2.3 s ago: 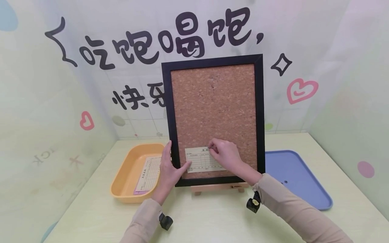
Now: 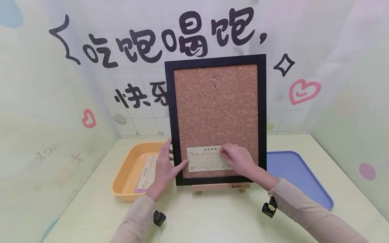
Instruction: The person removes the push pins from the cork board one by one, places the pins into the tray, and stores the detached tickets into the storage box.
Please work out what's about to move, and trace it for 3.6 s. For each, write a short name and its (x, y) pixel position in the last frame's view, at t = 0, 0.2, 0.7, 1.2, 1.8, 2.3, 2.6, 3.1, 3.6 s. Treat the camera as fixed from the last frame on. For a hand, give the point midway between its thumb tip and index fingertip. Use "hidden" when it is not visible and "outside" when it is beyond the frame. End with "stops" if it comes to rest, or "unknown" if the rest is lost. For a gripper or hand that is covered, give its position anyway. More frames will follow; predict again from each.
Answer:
beige paper ticket: (210, 159) (210, 159) (210, 159) (210, 159) (210, 159) (211, 158) (209, 159) (202, 156) (174, 149)
left hand: (175, 149) (174, 146) (184, 147) (185, 150) (187, 155) (188, 153) (185, 154) (173, 154) (145, 154)
right hand: (215, 154) (215, 154) (215, 154) (215, 154) (214, 153) (214, 153) (216, 153) (222, 158) (235, 159)

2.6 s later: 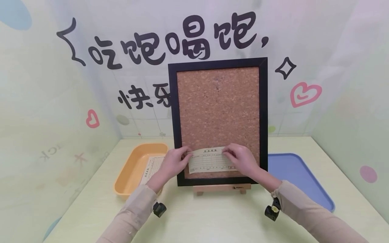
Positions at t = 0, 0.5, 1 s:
beige paper ticket: (211, 160) (203, 156) (176, 150)
left hand: (187, 154) (175, 154) (147, 154)
right hand: (217, 154) (223, 159) (236, 160)

